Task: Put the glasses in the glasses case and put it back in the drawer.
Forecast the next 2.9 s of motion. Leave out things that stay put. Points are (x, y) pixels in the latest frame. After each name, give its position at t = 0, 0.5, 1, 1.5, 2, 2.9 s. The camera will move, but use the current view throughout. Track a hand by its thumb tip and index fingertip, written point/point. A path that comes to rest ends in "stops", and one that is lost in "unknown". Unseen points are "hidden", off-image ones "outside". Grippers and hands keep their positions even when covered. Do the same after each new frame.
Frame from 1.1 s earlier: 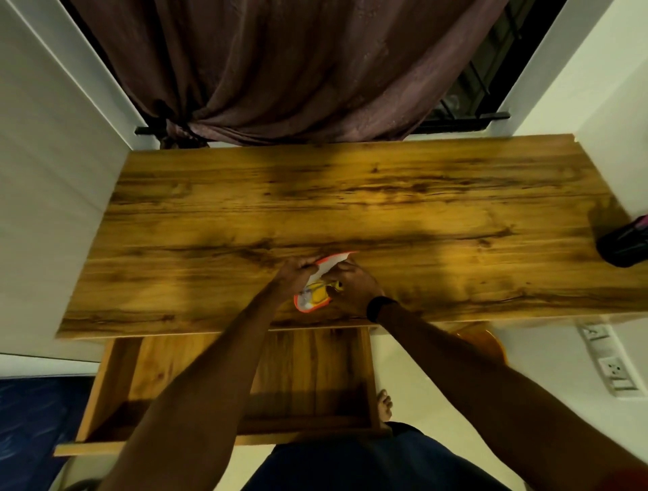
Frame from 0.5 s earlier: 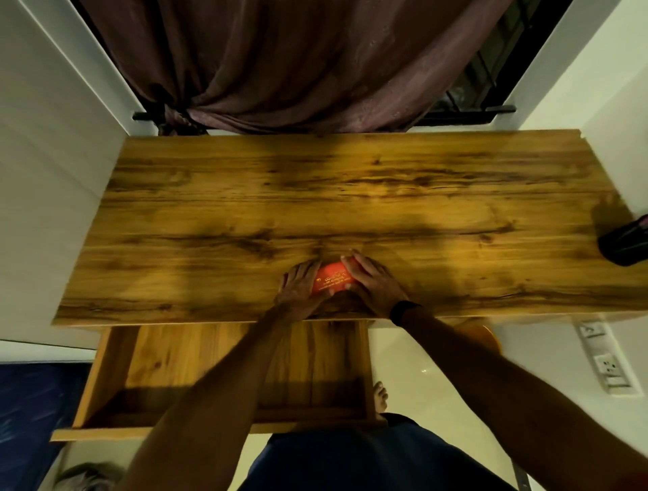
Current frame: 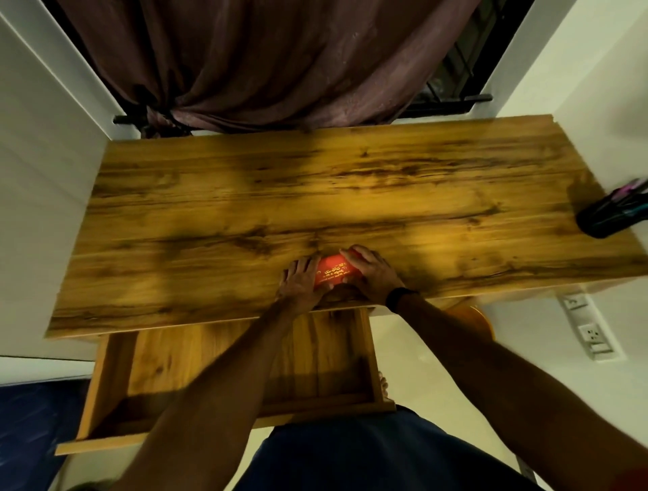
red glasses case: (336, 269) (335, 319) (328, 381) (321, 389) (317, 391) (329, 386)
wooden drawer: (233, 375) (233, 375) (233, 375) (233, 375) (233, 375) (241, 363)
left hand: (334, 284)/(317, 253) (331, 338)/(319, 297) (332, 409)/(306, 364) (303, 388)/(303, 371) (303, 392)/(303, 371) (240, 404)/(269, 402)
right hand: (344, 279)/(344, 251) (336, 337)/(346, 298) (334, 395)/(332, 361) (342, 386)/(340, 377) (333, 399)/(341, 376) (340, 394)/(328, 406)

